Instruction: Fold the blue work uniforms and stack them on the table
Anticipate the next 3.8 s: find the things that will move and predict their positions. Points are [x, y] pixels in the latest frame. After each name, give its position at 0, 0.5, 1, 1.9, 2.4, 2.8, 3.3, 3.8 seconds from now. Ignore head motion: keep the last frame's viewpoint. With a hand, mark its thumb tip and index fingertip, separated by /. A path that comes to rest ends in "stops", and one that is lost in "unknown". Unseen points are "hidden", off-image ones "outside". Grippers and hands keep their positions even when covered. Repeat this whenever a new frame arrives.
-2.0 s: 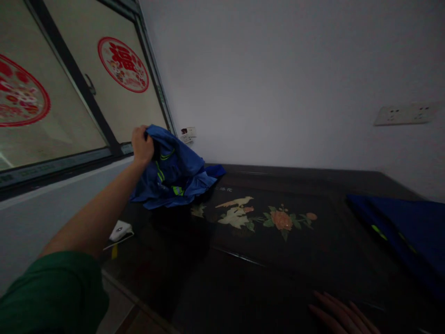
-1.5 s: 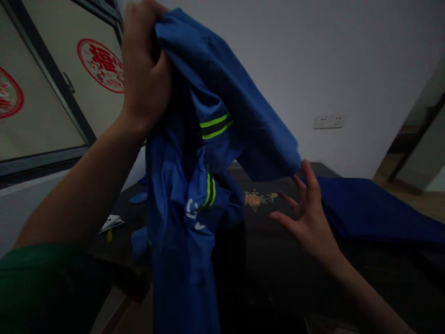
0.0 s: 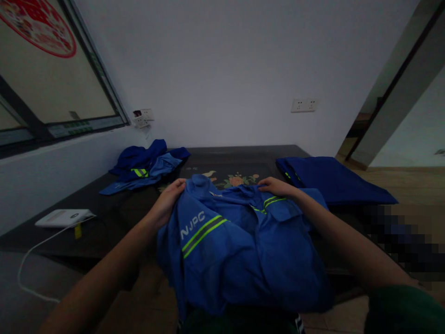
blue work shirt with neon stripes: [240, 246] [241, 250] [237, 252] [239, 253] [238, 254] [238, 238] [239, 255] [241, 257]
left hand: [192, 189]/[191, 190] [199, 194]/[197, 195] [218, 202]/[216, 196] [194, 214]/[195, 209] [191, 211]/[193, 214] [176, 183]/[177, 185] [188, 215]/[187, 223] [174, 228]/[173, 231]
right hand: [259, 192]/[257, 193] [275, 196]/[271, 194] [253, 189]/[258, 187] [269, 193]/[269, 196] [269, 202]/[269, 204] [302, 165]/[299, 172] [278, 205]/[273, 204] unknown

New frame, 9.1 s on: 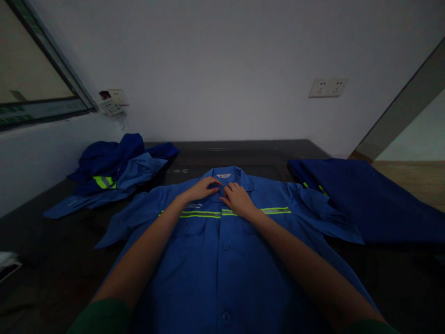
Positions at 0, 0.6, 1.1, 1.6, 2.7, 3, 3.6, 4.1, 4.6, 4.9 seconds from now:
blue work shirt with neon stripes: [227, 252] [223, 253] [223, 251] [224, 253] [226, 258] [222, 263] [228, 252] [227, 249] [226, 247] [226, 239]
left hand: [218, 188]/[221, 185] [125, 205]/[120, 212] [101, 196]/[104, 194] [126, 202]/[122, 191] [124, 229]/[120, 216] [167, 206]/[172, 197] [203, 174]/[202, 172] [205, 175]/[202, 172] [207, 176]/[206, 172] [211, 174]/[210, 172]
right hand: [220, 198]/[224, 194] [217, 181]/[217, 178] [212, 175]/[206, 172] [198, 180]/[199, 178] [178, 197]/[183, 185] [222, 192]/[219, 181] [314, 207]/[318, 208] [348, 191]/[350, 186] [252, 174]/[250, 171] [239, 172]/[241, 171]

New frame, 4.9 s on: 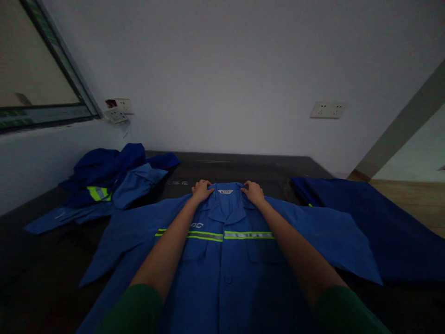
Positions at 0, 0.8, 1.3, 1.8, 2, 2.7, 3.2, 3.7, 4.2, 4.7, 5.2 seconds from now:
blue work shirt with neon stripes: [226, 263] [227, 261] [226, 263] [226, 263] [226, 263] [226, 264] [226, 262] [226, 263] [227, 270] [229, 292] [232, 294]
left hand: [213, 189]/[211, 186] [237, 190]/[242, 187] [235, 191]/[242, 185] [235, 191]/[240, 189] [234, 192]/[241, 188] [236, 192]/[241, 186] [236, 184]/[242, 178] [210, 195]/[212, 187] [213, 191]/[208, 182] [221, 214]/[216, 198] [220, 207]/[216, 193]
right hand: [242, 189]/[244, 187] [247, 190]/[245, 189] [249, 186]/[247, 187] [245, 188]/[238, 188] [244, 189]/[239, 191] [244, 189]/[242, 185] [244, 189]/[246, 184] [238, 190]/[237, 191] [239, 191]/[238, 192] [234, 220]/[242, 204] [233, 213]/[239, 197]

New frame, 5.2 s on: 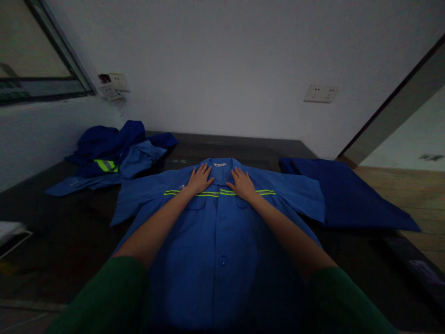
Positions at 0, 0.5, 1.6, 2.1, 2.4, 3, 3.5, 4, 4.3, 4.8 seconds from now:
blue work shirt with neon stripes: [222, 241] [224, 242] [220, 261] [240, 264] [249, 255] [249, 250] [240, 239] [238, 226] [238, 219] [240, 225]
left hand: [215, 179]/[211, 168] [208, 182]/[212, 172] outside/[100, 333] outside outside/[207, 328] [166, 306]/[182, 288] [200, 219]/[201, 206] [194, 169]/[195, 168] [199, 164]/[200, 165] [196, 163]/[198, 162]
right hand: [226, 183]/[232, 171] [219, 189]/[224, 177] [131, 201]/[132, 200] [207, 167]/[205, 165] [219, 181]/[221, 176] [221, 178]/[216, 175] [237, 180]/[236, 172] [239, 195]/[237, 184] [204, 260]/[194, 241] [203, 259]/[194, 239]

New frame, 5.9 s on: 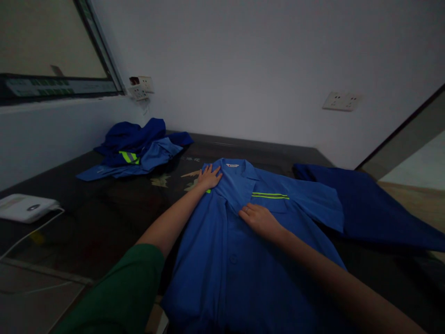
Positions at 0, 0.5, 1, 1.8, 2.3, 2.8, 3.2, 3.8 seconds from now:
blue work shirt with neon stripes: [250, 243] [258, 249] [250, 243] [238, 244] [247, 247] [257, 248] [262, 261] [260, 260]
left hand: [223, 174]/[220, 167] [178, 194]/[187, 187] outside/[180, 293] outside outside outside/[178, 320] outside/[177, 318] outside
right hand: [243, 217]/[241, 217] [212, 180]/[211, 182] [204, 167]/[210, 164] [208, 162]/[210, 159] [199, 180]/[200, 175] [213, 288]/[214, 297] outside outside

